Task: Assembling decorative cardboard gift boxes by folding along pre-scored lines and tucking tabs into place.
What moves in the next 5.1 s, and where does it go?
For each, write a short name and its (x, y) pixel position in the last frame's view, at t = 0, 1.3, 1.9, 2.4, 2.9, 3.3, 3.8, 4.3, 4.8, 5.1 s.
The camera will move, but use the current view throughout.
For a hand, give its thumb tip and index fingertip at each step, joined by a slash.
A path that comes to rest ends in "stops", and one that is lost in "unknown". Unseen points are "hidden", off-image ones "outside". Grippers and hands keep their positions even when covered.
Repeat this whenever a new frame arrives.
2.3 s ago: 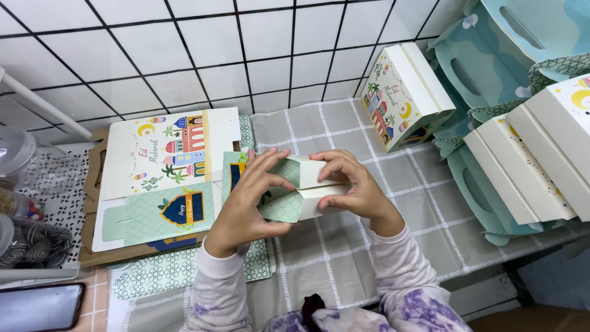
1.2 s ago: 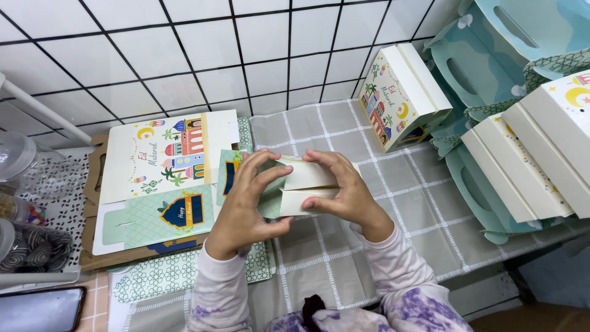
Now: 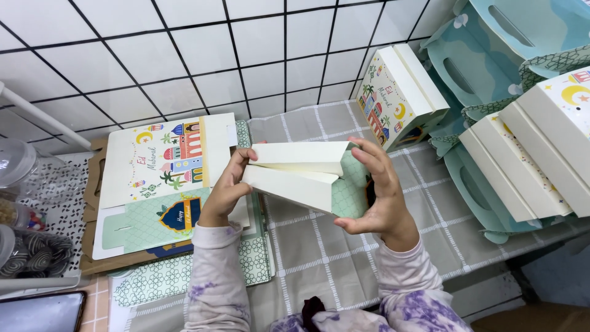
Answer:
left hand: (249, 190)/(254, 159) (247, 188)/(250, 166) (254, 169)/(251, 167) (261, 184)/(260, 155) (264, 193)/(267, 162) (264, 194)/(266, 165) (279, 216)/(280, 164) (292, 211)/(286, 161) (296, 209)/(290, 159) (290, 207)/(273, 147)
right hand: (330, 224)/(353, 148) (303, 201)/(312, 150) (307, 201)/(311, 156) (305, 219)/(319, 177) (305, 223)/(309, 191) (304, 225)/(310, 194) (300, 227)/(303, 202) (302, 219)/(305, 183) (305, 214)/(315, 188) (334, 184)/(339, 160)

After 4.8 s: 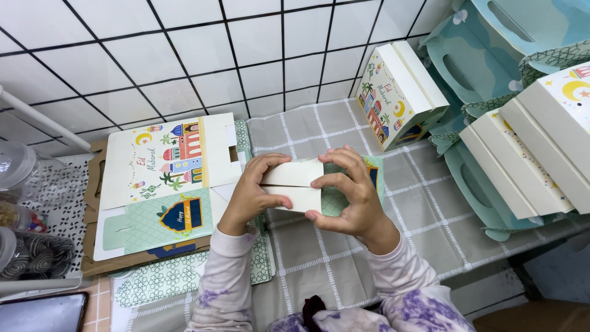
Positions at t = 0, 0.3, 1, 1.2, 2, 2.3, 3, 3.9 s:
cream and mint Eid Mubarak gift box: (306, 187) (306, 172) (318, 170) (319, 172) (319, 166) (313, 167) stops
left hand: (295, 208)/(289, 157) (289, 205)/(272, 146) (312, 193)/(284, 141) (285, 168)/(278, 139) (270, 160)/(272, 143) (269, 159)/(264, 147) (269, 159)/(257, 155) (272, 158)/(270, 158)
right hand: (305, 213)/(314, 186) (333, 182)/(338, 158) (316, 193)/(318, 151) (315, 192)/(317, 151) (325, 172)/(361, 112) (327, 170)/(361, 111) (328, 168)/(367, 108) (337, 139)/(343, 131)

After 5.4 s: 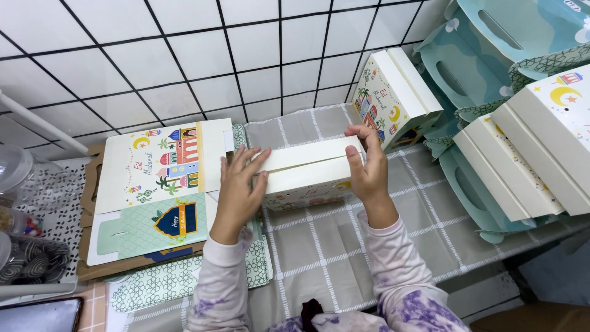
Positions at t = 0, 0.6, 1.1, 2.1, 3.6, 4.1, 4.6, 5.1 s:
cream and mint Eid Mubarak gift box: (309, 173) (307, 175) (308, 183) (311, 164) (317, 181) (324, 176) (354, 118) (451, 48)
left hand: (266, 172)/(270, 152) (303, 198)/(277, 147) (268, 197)/(269, 145) (252, 186)/(252, 139) (271, 173)/(269, 150) (267, 175)/(261, 152) (243, 170)/(223, 152) (251, 172)/(225, 149)
right hand: (350, 145)/(350, 130) (319, 203)/(343, 129) (332, 226)/(323, 183) (341, 200)/(372, 127) (337, 199)/(338, 160) (353, 197)/(361, 144) (380, 160)/(425, 107) (465, 54)/(520, 11)

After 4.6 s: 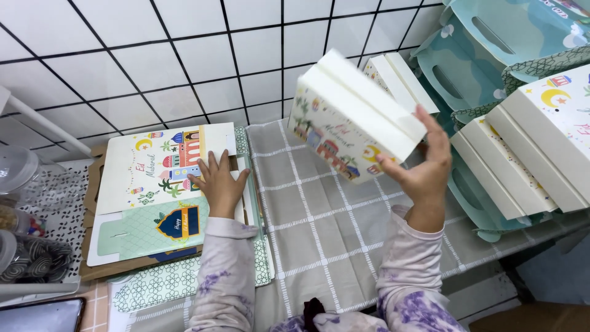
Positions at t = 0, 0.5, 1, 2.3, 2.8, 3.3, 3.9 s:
cream and mint Eid Mubarak gift box: (355, 118) (447, 52) (444, 51) (432, 49) (446, 43) (378, 64) (321, 119)
right hand: (380, 158)/(423, 107) (461, 57)/(511, 17) (460, 41)/(499, 19) (415, 59)/(496, 50) (431, 49)/(513, 37) (364, 99)/(421, 74) (309, 176)/(296, 162)

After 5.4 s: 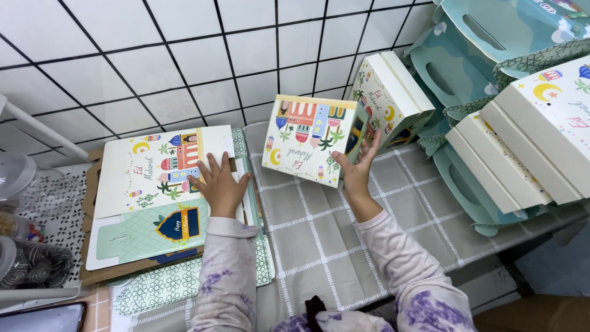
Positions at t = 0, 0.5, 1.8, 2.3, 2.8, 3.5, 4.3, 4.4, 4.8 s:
cream and mint Eid Mubarak gift box: (312, 140) (435, 46) (436, 45) (436, 45) (436, 45) (438, 47) stops
right hand: (331, 151)/(380, 133) (404, 82)/(470, 68) (420, 82)/(465, 66) (415, 81)/(461, 66) (411, 81)/(458, 66) (412, 82)/(458, 67) (398, 118)/(449, 98) (366, 128)/(404, 103) (255, 195)/(255, 168)

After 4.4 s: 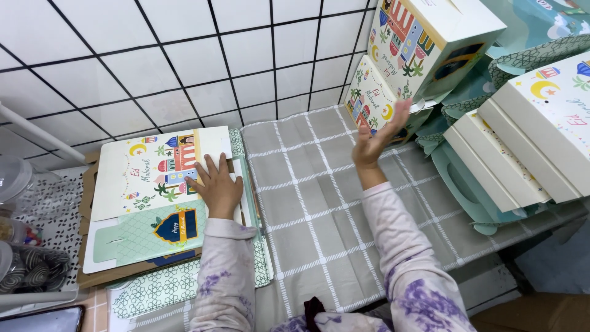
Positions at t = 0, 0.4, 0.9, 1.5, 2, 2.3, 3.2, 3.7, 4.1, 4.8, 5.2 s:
cream and mint Eid Mubarak gift box: (161, 189) (161, 189) (161, 189) (200, 183) (249, 183) (248, 183) (254, 169) (286, 148) (292, 161) (290, 122) (276, 123)
left hand: (238, 179)/(222, 157) (239, 179)/(222, 156) (246, 177)/(213, 157) (261, 181)/(236, 164) (243, 182)/(217, 163) (227, 178)/(195, 165) (201, 167)/(182, 144) (218, 171)/(199, 149) (233, 177)/(224, 157) (251, 162)/(190, 142) (251, 162)/(187, 143)
right hand: (362, 126)/(400, 101) (252, 196)/(252, 168) (270, 178)/(277, 156) (284, 160)/(284, 148) (293, 156)/(292, 147) (290, 157)/(301, 143) (304, 145)/(304, 142) (344, 126)/(373, 106) (331, 147)/(349, 123) (352, 124)/(365, 122) (337, 130)/(346, 116)

